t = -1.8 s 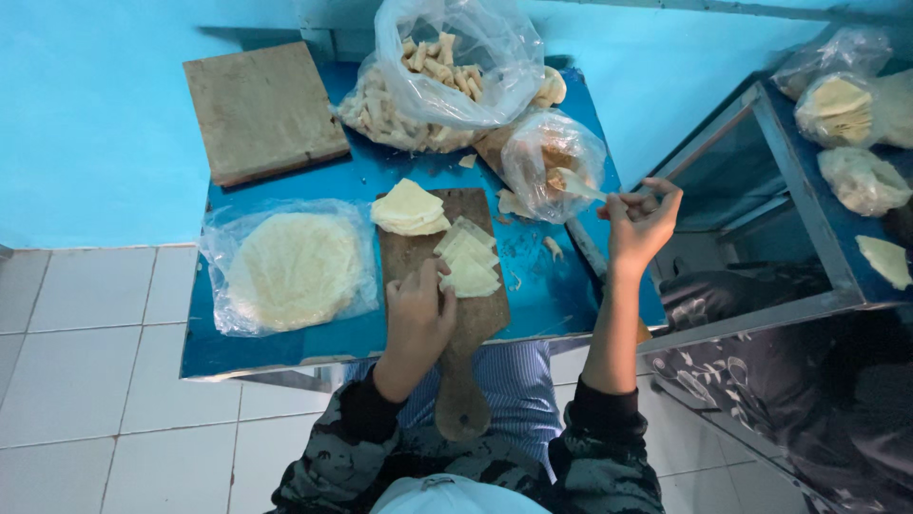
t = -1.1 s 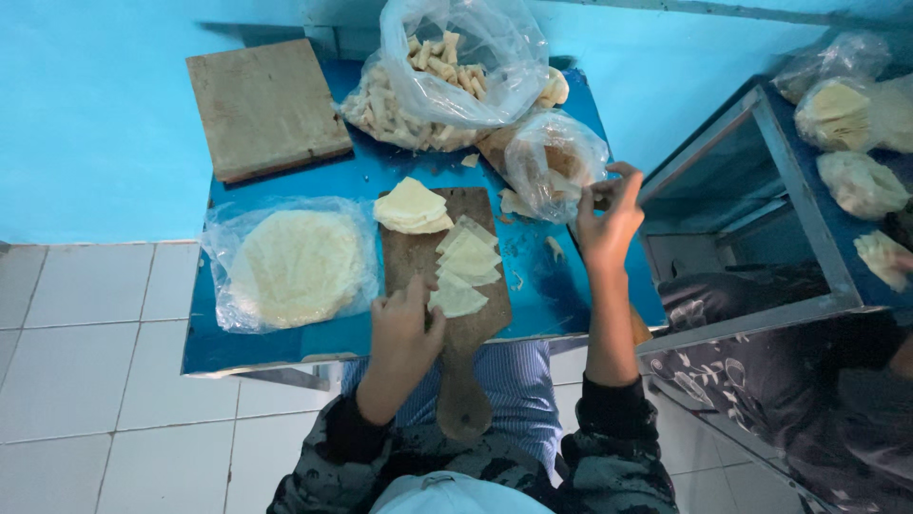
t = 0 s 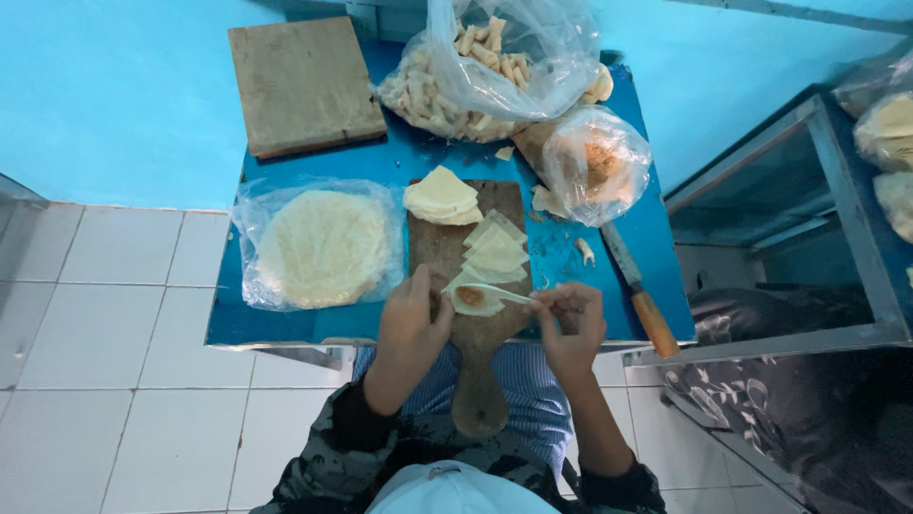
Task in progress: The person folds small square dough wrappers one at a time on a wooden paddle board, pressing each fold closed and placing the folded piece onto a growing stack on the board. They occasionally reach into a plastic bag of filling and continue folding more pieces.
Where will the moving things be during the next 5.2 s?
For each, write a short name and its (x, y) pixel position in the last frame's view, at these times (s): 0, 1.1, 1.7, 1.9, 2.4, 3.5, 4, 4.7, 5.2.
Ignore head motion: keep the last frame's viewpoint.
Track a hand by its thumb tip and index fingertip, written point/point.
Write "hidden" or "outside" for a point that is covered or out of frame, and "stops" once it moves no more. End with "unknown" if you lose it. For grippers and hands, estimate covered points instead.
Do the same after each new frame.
white plastic spoon: (494, 293) (594, 218) (599, 195) stops
left hand: (447, 296)/(440, 277) (452, 296)/(455, 280) (466, 304)/(465, 285) (469, 306)/(469, 289) (471, 309)/(471, 297) (466, 319)/(468, 308) (465, 314)/(466, 307) (464, 319)/(463, 313) (464, 311)/(460, 303)
right hand: (538, 301)/(563, 288) (634, 252)/(668, 256) (502, 311)/(526, 277) (503, 313)/(516, 276) (489, 304)/(507, 271) (486, 319)/(491, 303) (488, 312)/(491, 288) (482, 320)/(485, 294) (482, 309)/(483, 284)

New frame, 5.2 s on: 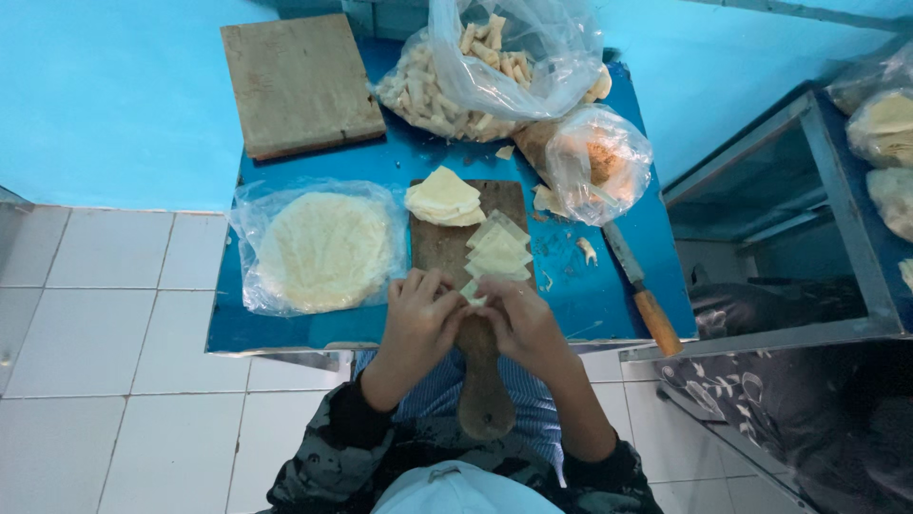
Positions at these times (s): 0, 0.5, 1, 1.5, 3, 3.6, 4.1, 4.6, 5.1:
white plastic spoon: (599, 193) (599, 193) (599, 193) (599, 193) hidden (614, 155) (600, 164) (571, 231) (505, 267)
thin dough wrapper: (474, 296) (471, 291) (469, 286) (468, 272) hidden hidden hidden hidden hidden
left hand: (465, 312)/(461, 304) (462, 306)/(461, 296) (458, 302)/(458, 291) (454, 291)/(449, 259) (467, 290)/(449, 254) (466, 290)/(450, 260) (471, 280)/(456, 252) (473, 268)/(463, 254) (469, 262)/(466, 238)
right hand: (483, 309)/(484, 284) (482, 308)/(481, 284) (483, 304)/(480, 286) (483, 284)/(480, 264) (601, 192)/(621, 165) (593, 171)/(613, 152) (640, 172)/(663, 163) (614, 241)/(640, 228) (544, 288)/(559, 287)

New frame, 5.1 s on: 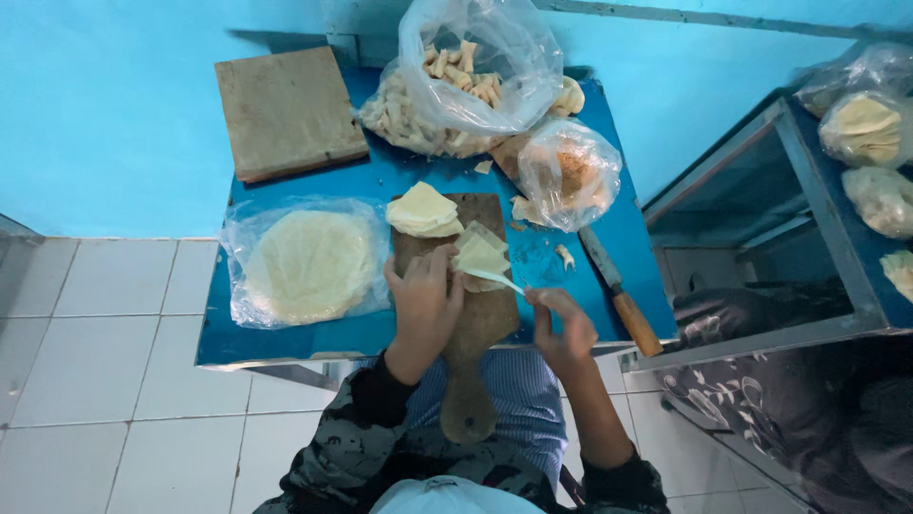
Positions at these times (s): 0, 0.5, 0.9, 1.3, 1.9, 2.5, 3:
white plastic spoon: (491, 277) (523, 257) (572, 189) stops
left hand: (458, 274)/(454, 252) (461, 270)/(463, 254) (469, 278)/(473, 263) (474, 284)/(473, 278) (478, 283)/(478, 274) (488, 291)/(488, 280) (474, 286)/(480, 277)
right hand: (532, 297)/(546, 295) (563, 285)/(579, 284) (576, 220)/(610, 191) (505, 288)/(518, 258) (499, 275)/(515, 247) (501, 294)/(513, 262) (492, 292)/(500, 262)

